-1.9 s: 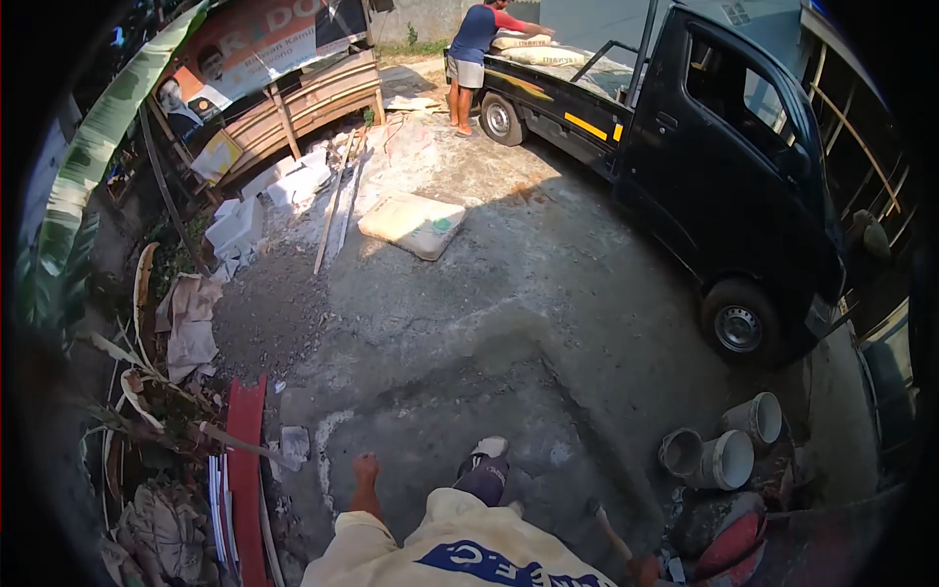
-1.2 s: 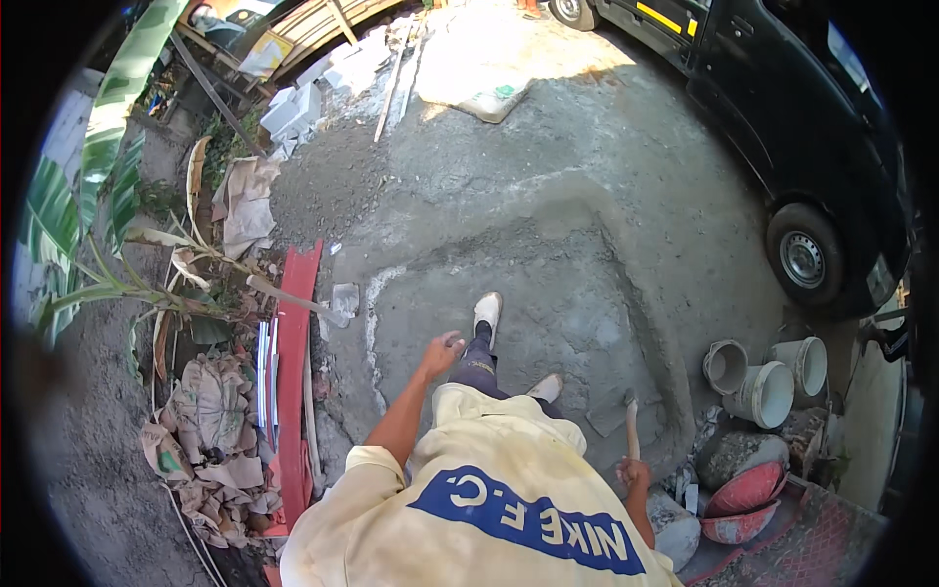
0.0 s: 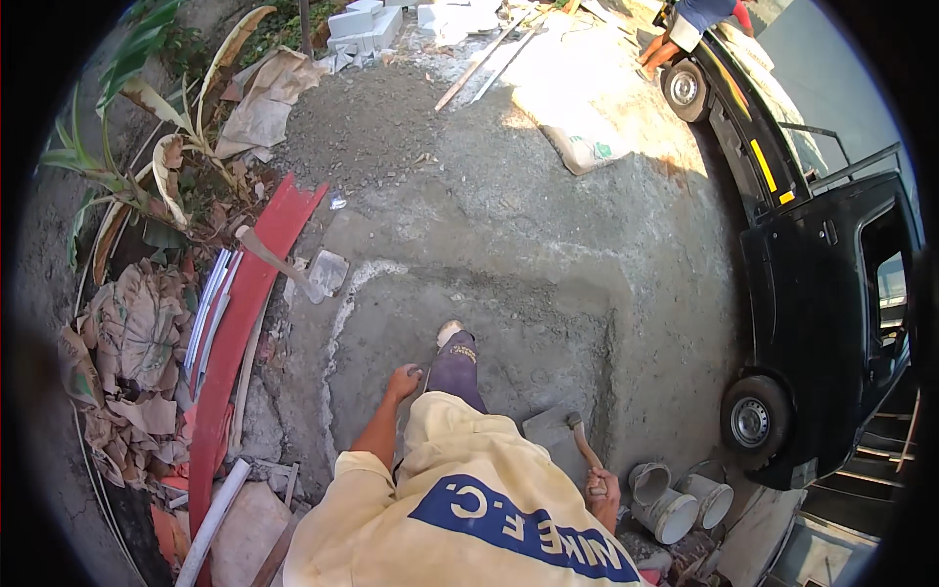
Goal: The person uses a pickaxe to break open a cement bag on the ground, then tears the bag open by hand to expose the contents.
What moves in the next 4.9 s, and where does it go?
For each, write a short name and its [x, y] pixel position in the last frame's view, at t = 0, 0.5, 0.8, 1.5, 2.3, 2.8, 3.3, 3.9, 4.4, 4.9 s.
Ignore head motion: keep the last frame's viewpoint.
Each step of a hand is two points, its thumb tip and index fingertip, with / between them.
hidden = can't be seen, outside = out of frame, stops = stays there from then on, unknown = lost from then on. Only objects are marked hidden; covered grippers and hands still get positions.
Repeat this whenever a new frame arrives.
hoe with wooden handle: [584, 445] [611, 290] [621, 250] [606, 207] [607, 198] [613, 227] [631, 213] [569, 239] [559, 163] [583, 98]
left hand: [420, 372]/[416, 366] [388, 313]/[383, 312] [409, 280]/[404, 279] [510, 201]/[502, 199] [514, 198]/[510, 192] [392, 148]/[377, 150] [635, 223]/[634, 249] [559, 235]/[557, 233] [442, 142]/[445, 134] [474, 120]/[473, 117]
right hand: [597, 470]/[597, 471] [633, 327]/[627, 326] [638, 268]/[634, 270] [654, 222]/[654, 224] [658, 199]/[662, 205] [627, 253]/[627, 255] [641, 226]/[641, 228] [614, 238]/[584, 244] [589, 167]/[588, 173] [606, 72]/[609, 76]

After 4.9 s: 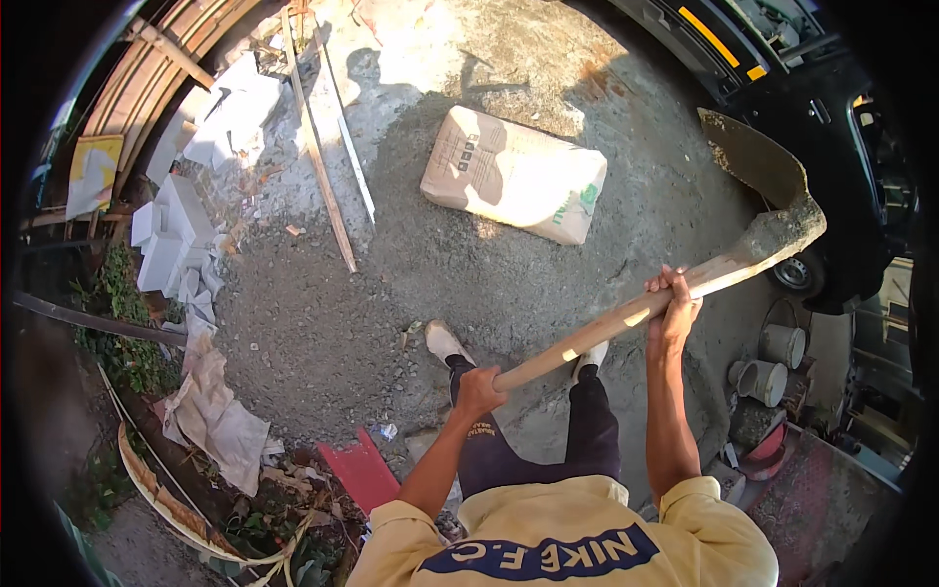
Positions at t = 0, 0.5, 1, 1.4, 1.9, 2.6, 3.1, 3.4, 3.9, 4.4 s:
hoe with wooden handle: [638, 311] [558, 280] [555, 275] [552, 274] [517, 254] [459, 222] [442, 229] [429, 216] [458, 274] [622, 345]
left hand: [504, 387]/[496, 380] [478, 375]/[471, 370] [484, 383]/[477, 377] [469, 379]/[462, 377] [444, 370]/[437, 371] [422, 356]/[416, 356] [415, 351]/[409, 351] [438, 337]/[433, 339] [416, 426]/[409, 428] [501, 440]/[485, 434]
right hand: [667, 271]/[674, 274] [569, 250]/[570, 254] [558, 247]/[559, 250] [553, 251]/[555, 254] [515, 229]/[519, 232] [452, 205]/[456, 210] [429, 203]/[432, 204] [423, 195]/[427, 199] [446, 259]/[449, 261] [628, 326]/[627, 328]

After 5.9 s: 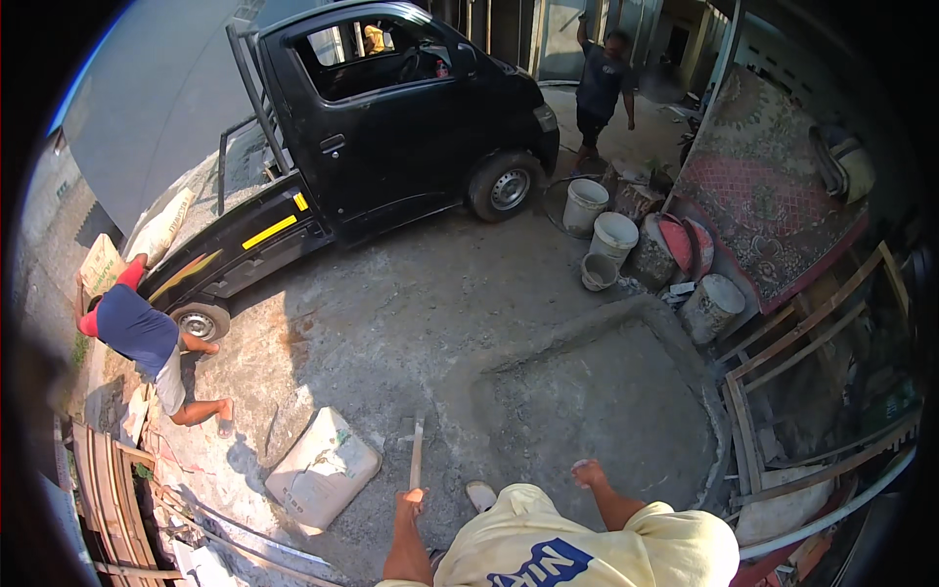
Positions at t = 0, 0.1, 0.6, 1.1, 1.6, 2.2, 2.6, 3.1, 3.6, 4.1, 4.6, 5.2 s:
hoe with wooden handle: [417, 458] [420, 460] [428, 488] [416, 492] [431, 535] [431, 513] [434, 508] [499, 461] [575, 474] [578, 473] hidden hidden
left hand: [429, 489]/[422, 492] [430, 500]/[426, 505] [444, 537]/[439, 547] [439, 547]/[441, 561] outside outside outside [486, 527]/[473, 527] [395, 576]/[389, 580] [435, 529]/[431, 529] [421, 566]/[419, 568] outside
right hand: [574, 469]/[572, 467] [594, 473]/[591, 472] [573, 460]/[571, 458] [434, 479]/[443, 479] [408, 552]/[415, 554] [422, 549]/[426, 550] [412, 532]/[419, 535] [483, 468]/[490, 469] [565, 467]/[569, 467] [585, 481]/[586, 483] [584, 459]/[591, 458] [456, 474]/[459, 463]

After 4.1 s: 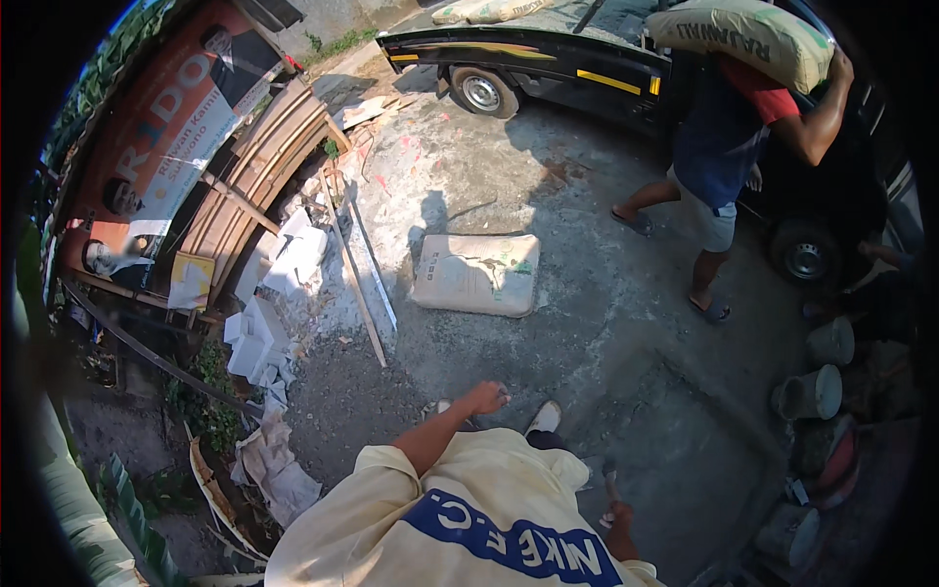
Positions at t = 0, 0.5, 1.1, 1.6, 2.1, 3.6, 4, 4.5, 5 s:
hoe with wooden handle: [612, 492] hidden hidden [597, 473] stops
left hand: [505, 398]/[502, 394] [458, 406]/[454, 405] [416, 420]/[407, 429] [413, 424]/[398, 414] [399, 425]/[386, 421] [409, 426]/[394, 423] stops
right hand: [609, 503]/[607, 504] [628, 490]/[632, 496] [567, 385]/[578, 381] [445, 323]/[452, 320] [430, 270]/[428, 266] [441, 306]/[434, 300] [456, 318]/[448, 312] [445, 283]/[457, 280] [455, 305]/[465, 311]

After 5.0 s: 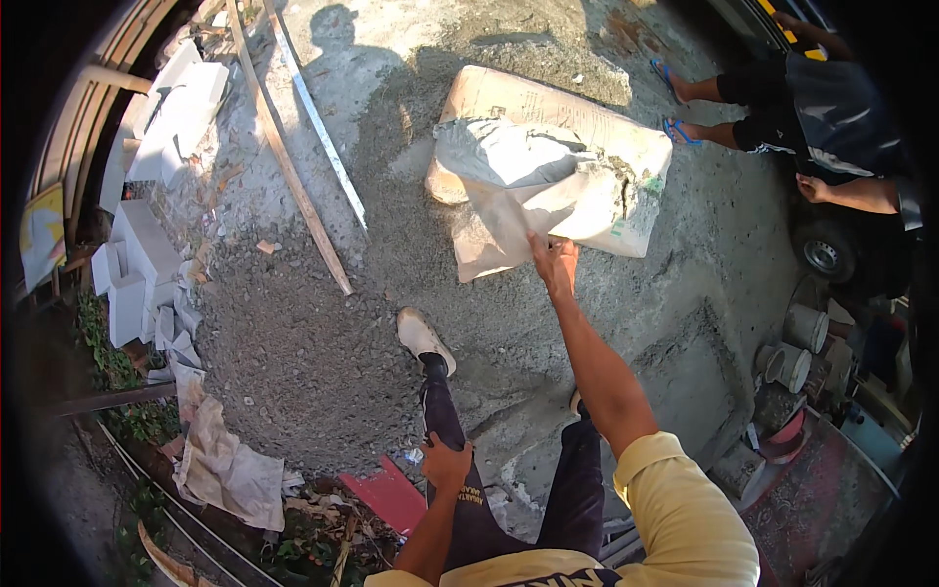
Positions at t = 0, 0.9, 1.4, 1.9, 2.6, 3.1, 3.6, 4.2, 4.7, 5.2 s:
left hand: [467, 447]/[430, 436] [490, 359]/[470, 334] [599, 248]/[607, 231] [622, 238]/[624, 228] [619, 239]/[621, 232] [607, 236]/[612, 229] [605, 234]/[608, 227] [587, 259]/[596, 254] [542, 289]/[551, 283] [560, 271]/[558, 261]
right hand: [534, 233]/[544, 240] [595, 373]/[598, 386] [671, 396]/[672, 405] [680, 402]/[682, 410] [687, 397]/[688, 406] [681, 385]/[684, 394] [631, 236]/[630, 231] [620, 233]/[619, 232] [610, 243]/[614, 242] [590, 240]/[589, 238]

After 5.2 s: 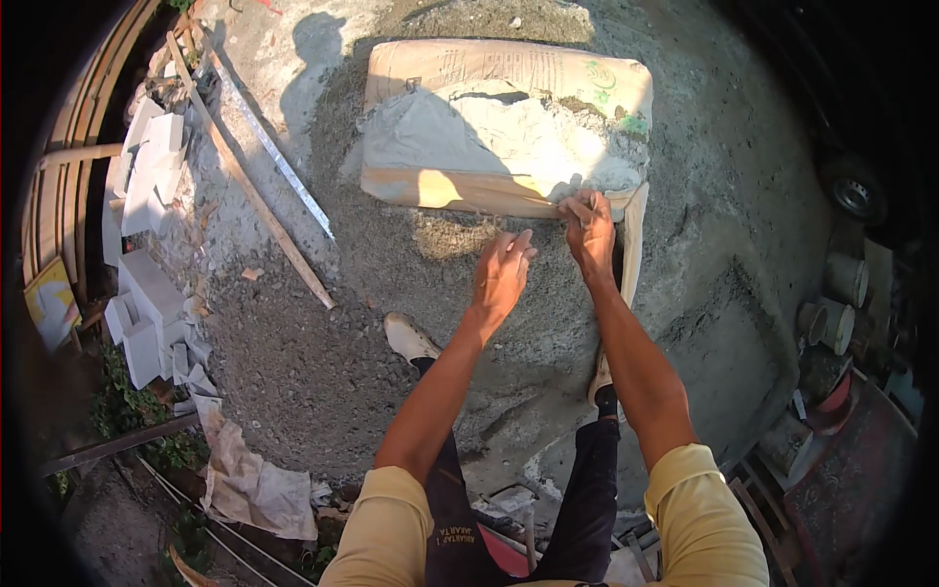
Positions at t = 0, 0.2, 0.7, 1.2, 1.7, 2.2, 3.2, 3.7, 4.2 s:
brown paper cement bag: [506, 129] [504, 126] [510, 131] [508, 133] [502, 130] [499, 132] [486, 130] [466, 124] [463, 124]
left hand: [534, 250]/[529, 238] [543, 203]/[543, 193] [533, 230]/[539, 223] [526, 225]/[528, 212] [517, 186]/[517, 174] [477, 250]/[480, 243] [364, 306]/[364, 301] [282, 283]/[284, 276] [309, 297]/[309, 295]
right hand: [571, 204]/[571, 202] [565, 204]/[565, 200] [575, 202]/[575, 204] [585, 231]/[586, 230] [565, 209]/[566, 201] [565, 216]/[562, 207] [552, 240]/[559, 232] [515, 242]/[519, 234] [512, 319]/[519, 303]

